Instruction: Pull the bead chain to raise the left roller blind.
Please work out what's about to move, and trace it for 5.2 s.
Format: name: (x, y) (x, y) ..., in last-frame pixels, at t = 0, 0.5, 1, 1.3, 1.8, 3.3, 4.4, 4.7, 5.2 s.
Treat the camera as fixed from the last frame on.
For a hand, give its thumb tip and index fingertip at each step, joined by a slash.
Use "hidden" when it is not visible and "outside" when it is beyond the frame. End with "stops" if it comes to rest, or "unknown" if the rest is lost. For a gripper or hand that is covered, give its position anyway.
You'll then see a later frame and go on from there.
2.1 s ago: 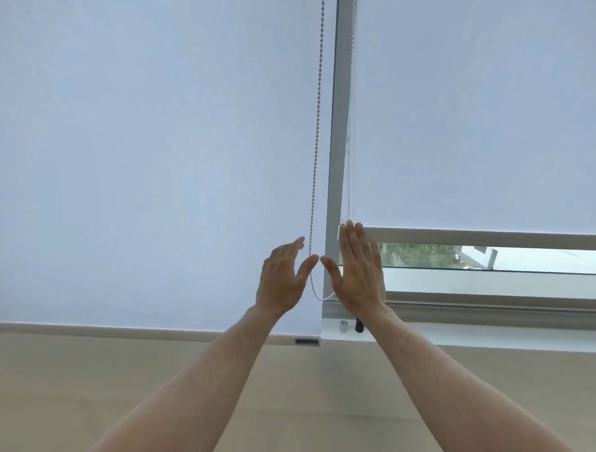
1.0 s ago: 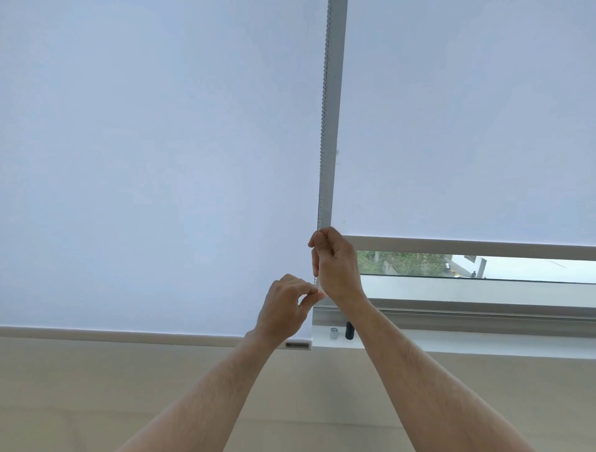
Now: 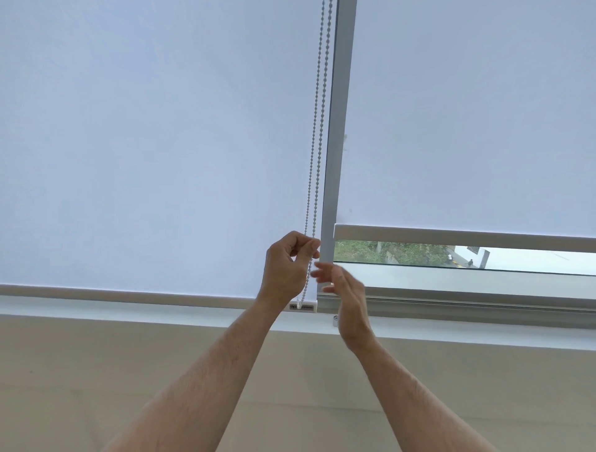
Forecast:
white bead chain: (315, 168) (324, 164) (335, 169) (324, 160) (324, 151) (330, 131) (332, 126) (337, 118) (336, 102)
white roller blind: (161, 151) (159, 142) (165, 132) (166, 123) (164, 111) (158, 46) (149, 6) outside outside
left hand: (314, 241)/(317, 251) (318, 278)/(319, 290) (312, 255)/(318, 260) (326, 195)/(332, 196) (323, 225)/(326, 231) (333, 182)/(334, 190) (319, 212)/(332, 215) (332, 141)/(339, 140) (328, 169)/(334, 170)
right hand: (334, 263)/(313, 264) (327, 176)/(310, 182) (333, 217)/(323, 233) (325, 247)/(318, 263) (346, 249)/(325, 262) (323, 231)/(305, 245) (335, 171)/(325, 192) (333, 203)/(323, 222) (359, 174)/(333, 184)

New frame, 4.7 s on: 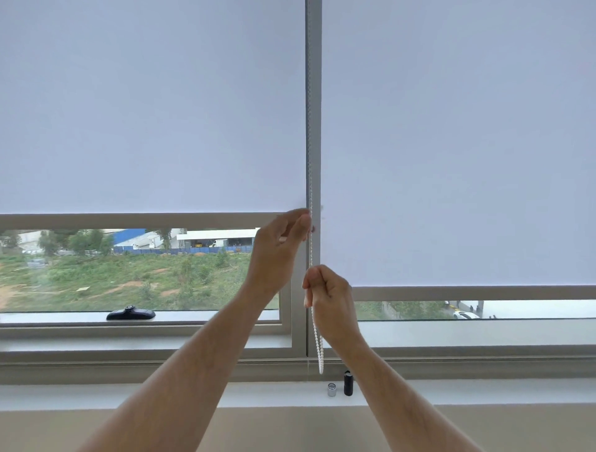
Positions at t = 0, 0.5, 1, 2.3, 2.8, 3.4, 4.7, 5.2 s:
white bead chain: (310, 196) (308, 182) (308, 190) (305, 163) (310, 147) (320, 138) (309, 98) (312, 105)
white roller blind: (153, 114) (154, 85) (139, 62) outside outside outside outside outside
left hand: (307, 218)/(313, 216) (306, 241)/(311, 241) (318, 272)/(324, 275) (319, 189)/(329, 198) (323, 204)/(328, 218) (323, 77)/(329, 99) (290, 115)/(306, 138) (317, 83)/(320, 99)
right hand: (313, 271)/(304, 291) (334, 244)/(312, 254) (312, 159)/(300, 181) (337, 133)/(319, 163) (330, 109)/(309, 120) (319, 164)/(305, 190) (322, 88)/(304, 110) (306, 158)/(293, 184)

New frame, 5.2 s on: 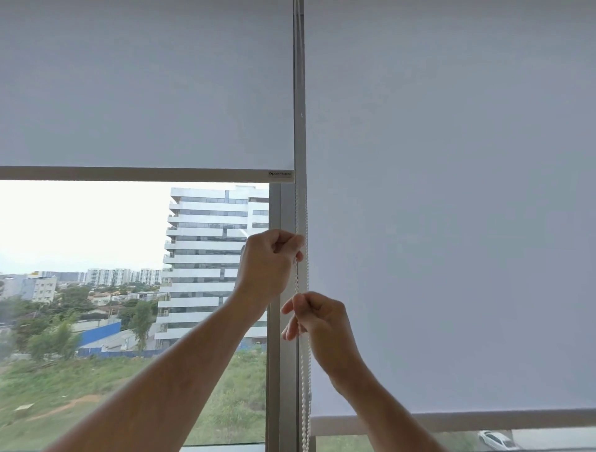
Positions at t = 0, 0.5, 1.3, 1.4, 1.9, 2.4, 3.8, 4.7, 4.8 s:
white bead chain: (298, 252) (303, 226) (296, 207) (295, 201) (295, 192) (296, 201) (306, 209) (296, 205) (296, 205)
white roller blind: (146, 89) (128, 65) (118, 25) (112, 14) outside outside (127, 5) outside outside
left hand: (301, 235)/(304, 248) (309, 272)/(311, 288) (277, 216)/(291, 240) (282, 195)/(295, 215) (296, 208)/(303, 215) (300, 255)/(305, 265) (315, 218)/(319, 230) (287, 189)/(302, 216) (291, 177)/(303, 206)
right hand: (293, 294)/(282, 317) (315, 209)/(294, 228) (299, 233)/(281, 247) (297, 243)/(282, 260) (322, 225)/(292, 246) (300, 172)/(281, 188) (329, 200)/(304, 226) (302, 203)/(287, 228) (300, 209)/(285, 234)

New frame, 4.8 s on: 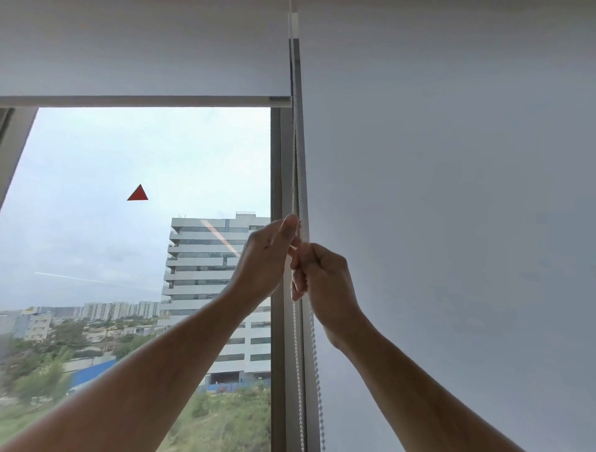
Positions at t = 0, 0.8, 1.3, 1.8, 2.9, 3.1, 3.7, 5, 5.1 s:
white bead chain: (300, 242) (310, 215) (309, 212) (301, 217) (302, 191) (303, 185) (299, 176) (308, 181) (309, 179)
white roller blind: (144, 53) (111, 12) (113, 8) outside outside outside outside outside outside
left hand: (294, 214)/(307, 243) (321, 244)/(327, 255) (283, 238)/(302, 266) (300, 189)/(310, 204) (314, 256)/(314, 270) (288, 224)/(294, 247) (309, 191)/(310, 200) (301, 174)/(312, 211) (310, 168)/(316, 201)
right hand: (304, 246)/(290, 273) (316, 178)/(297, 200) (307, 204)/(288, 212) (300, 243)/(283, 265) (310, 182)/(294, 205) (308, 185)/(293, 213) (300, 226)/(285, 255) (314, 201)/(298, 224) (311, 208)/(295, 230)

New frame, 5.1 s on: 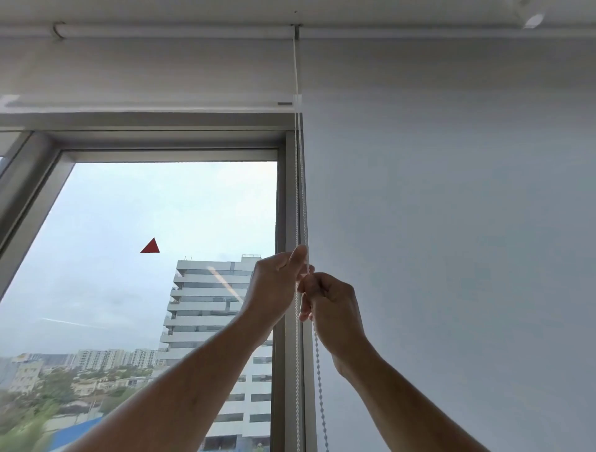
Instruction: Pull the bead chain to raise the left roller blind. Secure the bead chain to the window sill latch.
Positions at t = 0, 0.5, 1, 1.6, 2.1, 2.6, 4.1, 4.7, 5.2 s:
white bead chain: (306, 252) (299, 265) (300, 352) (300, 422) outside outside outside outside outside
left hand: (307, 244)/(313, 270) (304, 269)/(310, 281) (304, 336)/(306, 336) outside outside outside outside outside outside
right hand: (308, 278)/(293, 299) (293, 325)/(282, 335) (296, 386)/(293, 385) outside outside outside outside outside outside

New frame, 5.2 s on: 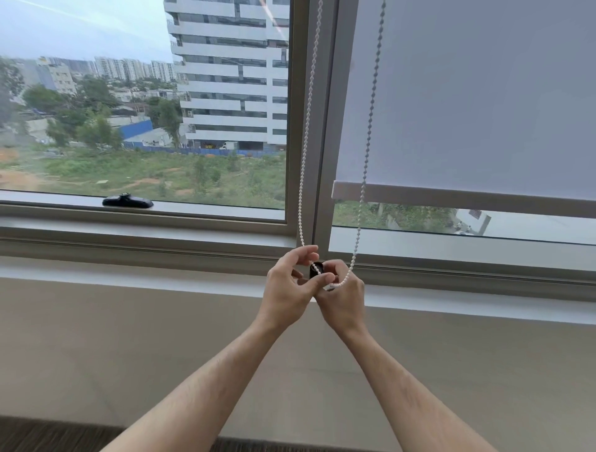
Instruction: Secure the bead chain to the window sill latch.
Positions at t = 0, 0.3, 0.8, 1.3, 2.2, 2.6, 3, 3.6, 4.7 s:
white bead chain: (366, 163) (360, 161) (363, 161) (347, 169) (357, 178) (353, 170) (368, 164) (361, 165) (409, 167)
black chain weight: (316, 273) (313, 271) (306, 268) (301, 265) (305, 257) (309, 259) (308, 262) (304, 271) (301, 277)
small clear plastic cap: (333, 290) (333, 290) (333, 290) (333, 290) (336, 283) (326, 246) (325, 243) (312, 253) (312, 254)
left hand: (333, 276)/(318, 247) (331, 277)/(317, 247) (323, 275)/(313, 252) (316, 274)/(305, 246) (319, 274)/(308, 241) (321, 273)/(311, 240) (322, 271)/(312, 241) (322, 274)/(313, 243) (311, 275)/(312, 243)
right hand: (309, 279)/(317, 273) (306, 277)/(316, 274) (299, 284)/(315, 268) (338, 303)/(343, 299) (331, 289)/(334, 285) (325, 253)/(323, 239) (321, 251)/(330, 238) (314, 261)/(313, 247) (320, 257)/(308, 245)

